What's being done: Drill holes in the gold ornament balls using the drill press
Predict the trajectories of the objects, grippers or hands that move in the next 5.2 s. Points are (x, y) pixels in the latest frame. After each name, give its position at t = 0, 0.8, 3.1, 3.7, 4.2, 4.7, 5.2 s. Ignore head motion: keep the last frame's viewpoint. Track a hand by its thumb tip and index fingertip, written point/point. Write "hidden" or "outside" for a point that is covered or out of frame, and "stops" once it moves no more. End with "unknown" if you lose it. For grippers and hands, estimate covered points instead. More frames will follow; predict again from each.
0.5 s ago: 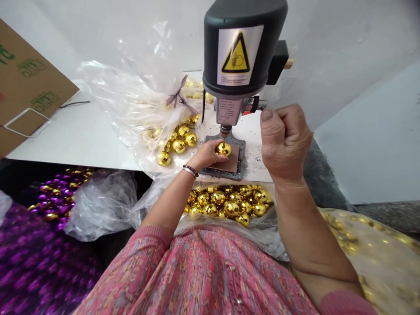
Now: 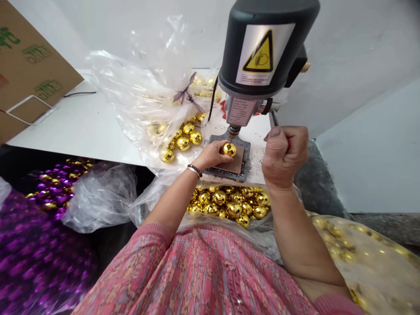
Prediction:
drill press lever with red knob: (275, 123) (289, 101) (293, 87) (281, 125) (272, 128) (289, 101) (291, 101)
gold ornament ball: (229, 151) (220, 165) hidden hidden hidden hidden hidden
gold ornament ball: (196, 137) (196, 137) (228, 150) (229, 151) (230, 151) (226, 151) (217, 175)
left hand: (230, 159)/(231, 150) (220, 176)/(224, 158) (230, 159)/(231, 144) (230, 160)/(231, 144) (231, 159)/(232, 149) (232, 158)/(228, 153) (217, 185)/(222, 167)
right hand: (279, 128)/(269, 136) (308, 56)/(293, 94) (327, 8)/(314, 58) (278, 126)/(272, 131) (263, 144)/(261, 142) (311, 60)/(303, 89) (311, 59)/(305, 86)

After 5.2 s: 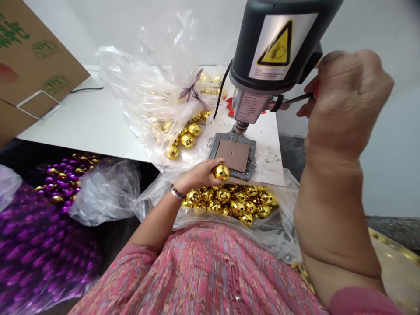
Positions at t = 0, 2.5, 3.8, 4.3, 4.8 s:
drill press lever with red knob: (303, 97) (306, 83) (291, 111) (306, 90) (306, 92)
gold ornament ball: (188, 140) (233, 148) (234, 148) (240, 192) hidden
left hand: (220, 182)/(226, 164) (236, 157)/(235, 140) (237, 156)/(236, 143) (239, 188)/(242, 165) (174, 151)/(169, 147)
right hand: (327, 52)/(319, 81) (340, 16)/(343, 53) (309, 106)/(295, 119) (338, 41)/(316, 69) (344, 38)/(330, 70)

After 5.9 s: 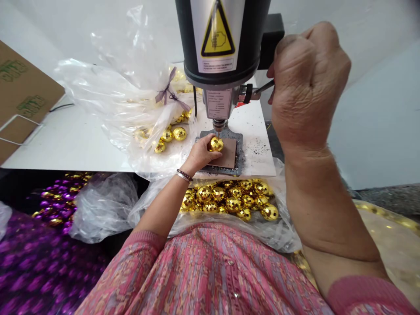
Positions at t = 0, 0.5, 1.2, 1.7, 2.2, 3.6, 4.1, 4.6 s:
drill press lever with red knob: (266, 87) (265, 89) (265, 90) (264, 110) (254, 121) (266, 87) (264, 87) (266, 90)
gold ornament ball: (180, 134) (180, 134) (180, 134) (180, 134) (180, 134) (182, 135) (202, 143) (195, 162)
left hand: (219, 154)/(218, 137) (219, 146)/(217, 139) (222, 152)/(220, 139) (224, 154)/(221, 138) (224, 153)/(222, 139) (187, 139)/(183, 134) (199, 135)/(207, 142) (199, 172)/(198, 151)
right hand: (275, 34)/(285, 66) (273, 42)/(285, 69) (283, 44)/(287, 78) (255, 116)/(259, 122) (249, 136)/(247, 135) (293, 34)/(279, 77) (289, 34)/(282, 72) (291, 45)/(280, 78)

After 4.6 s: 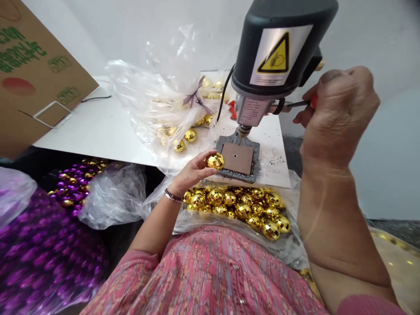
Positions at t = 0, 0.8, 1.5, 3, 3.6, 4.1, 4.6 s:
drill press lever with red knob: (301, 103) (301, 107) (296, 108) (302, 106) (301, 107) (298, 118) (289, 125)
gold ornament ball: (179, 146) (179, 146) (187, 149) (233, 147) (237, 149) stops
right hand: (334, 68)/(317, 94) (330, 87)/(310, 100) (323, 88)/(311, 106) (325, 84)/(314, 105) (323, 87)/(313, 106) (294, 120)/(297, 126) (282, 137)/(273, 139)

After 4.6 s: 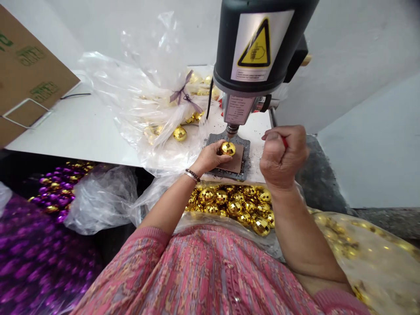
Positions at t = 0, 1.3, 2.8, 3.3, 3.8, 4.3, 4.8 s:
drill press lever with red knob: (276, 124) (289, 99) hidden hidden (286, 107) (285, 107) (281, 107)
gold ornament ball: (180, 134) (181, 132) (37, 188) hidden hidden hidden hidden
gold ornament ball: hidden hidden hidden hidden hidden (186, 144) (199, 147)
left hand: (231, 158)/(230, 147) (186, 135)/(181, 130) (59, 159)/(68, 164) (193, 151)/(199, 146) (168, 135)/(168, 126) (181, 127)/(190, 133) (205, 151)/(201, 137)
right hand: (269, 137)/(261, 138) (317, 58)/(290, 84) unknown

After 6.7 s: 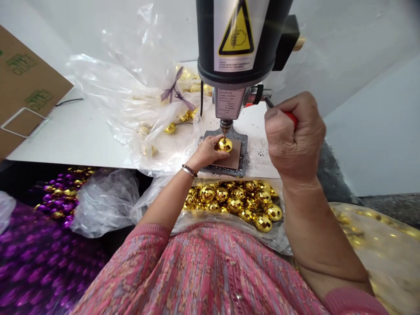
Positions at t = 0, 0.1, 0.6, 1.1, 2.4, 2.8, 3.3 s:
drill press lever with red knob: (274, 108) (273, 110) (263, 119) (278, 92) (272, 96) stops
gold ornament ball: (225, 145) (225, 145) (225, 146) (218, 156) hidden hidden hidden
gold ornament ball: (150, 151) (150, 151) (150, 151) (150, 151) (142, 141) (185, 145) (204, 156)
left hand: (227, 155)/(226, 137) (227, 155)/(225, 137) (226, 155)/(224, 137) (223, 167)/(223, 147) (165, 148)/(160, 140) (184, 138)/(190, 143) (214, 163)/(208, 145)
right hand: (270, 111)/(269, 124) (268, 114)/(267, 125) (263, 133)/(255, 135) (299, 49)/(284, 76) (287, 74)/(278, 97) (287, 77)/(279, 99) (285, 85)/(277, 102)

